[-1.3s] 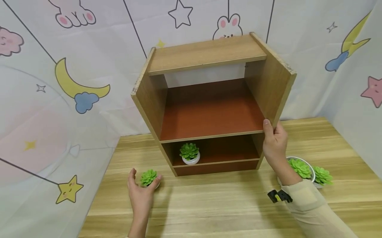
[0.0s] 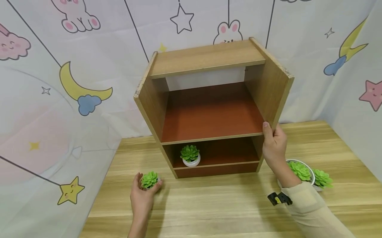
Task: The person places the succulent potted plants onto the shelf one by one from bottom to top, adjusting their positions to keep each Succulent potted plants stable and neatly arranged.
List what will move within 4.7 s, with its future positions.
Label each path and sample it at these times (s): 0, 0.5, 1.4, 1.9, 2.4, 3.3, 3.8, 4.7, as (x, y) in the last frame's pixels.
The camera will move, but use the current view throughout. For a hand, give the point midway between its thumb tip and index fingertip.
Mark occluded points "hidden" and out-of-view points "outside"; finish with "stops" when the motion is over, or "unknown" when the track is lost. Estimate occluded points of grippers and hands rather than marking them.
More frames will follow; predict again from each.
left hand: (147, 176) (148, 177) (147, 180) (149, 182) (148, 181) (151, 181) (152, 180) (155, 179)

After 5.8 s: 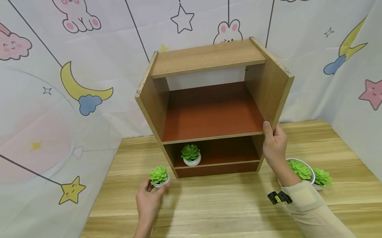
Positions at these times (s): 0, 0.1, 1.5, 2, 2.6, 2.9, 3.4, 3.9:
small green succulent in white pot: (160, 177) (161, 176) (164, 177) (167, 177) (173, 178) (174, 178) (177, 178) (182, 175)
left hand: (160, 178) (160, 177) (164, 177) (167, 178) (172, 178) (173, 178) (177, 178) (181, 176)

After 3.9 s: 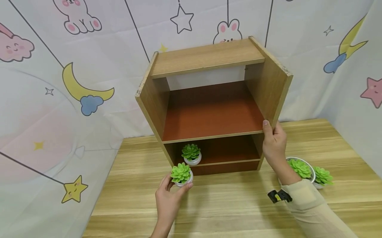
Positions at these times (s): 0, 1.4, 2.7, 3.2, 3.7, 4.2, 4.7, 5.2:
small green succulent in white pot: (182, 175) (188, 172) (195, 172) (201, 172) (206, 172) (212, 171) (215, 168) (216, 166)
left hand: (181, 175) (188, 173) (195, 173) (201, 172) (205, 172) (211, 172) (214, 170) (215, 167)

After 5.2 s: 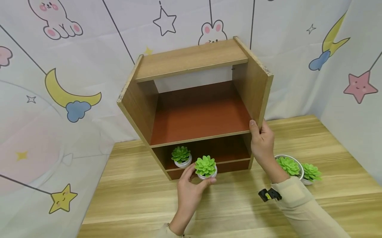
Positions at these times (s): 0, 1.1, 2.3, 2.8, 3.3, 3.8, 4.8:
small green succulent in white pot: (206, 167) (210, 163) (213, 160) (215, 158) (215, 155) (215, 152) (220, 150)
left hand: (205, 169) (208, 164) (212, 161) (214, 159) (214, 156) (213, 153) (217, 152)

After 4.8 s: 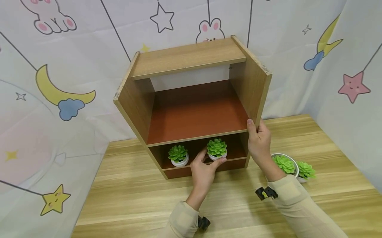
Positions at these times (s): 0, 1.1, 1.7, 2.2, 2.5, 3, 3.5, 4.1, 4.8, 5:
left hand: (214, 151) (217, 150) (217, 149) (217, 149) (218, 149) (217, 149) (216, 148) (214, 151) (212, 158) (211, 160)

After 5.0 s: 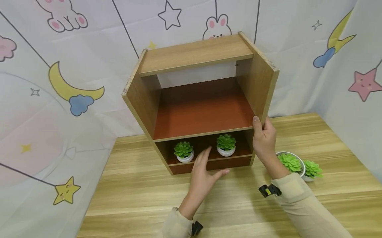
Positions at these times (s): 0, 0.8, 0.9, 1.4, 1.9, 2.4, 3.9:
left hand: (216, 157) (207, 161) (205, 161) (186, 159) (158, 151) (148, 143) (152, 125)

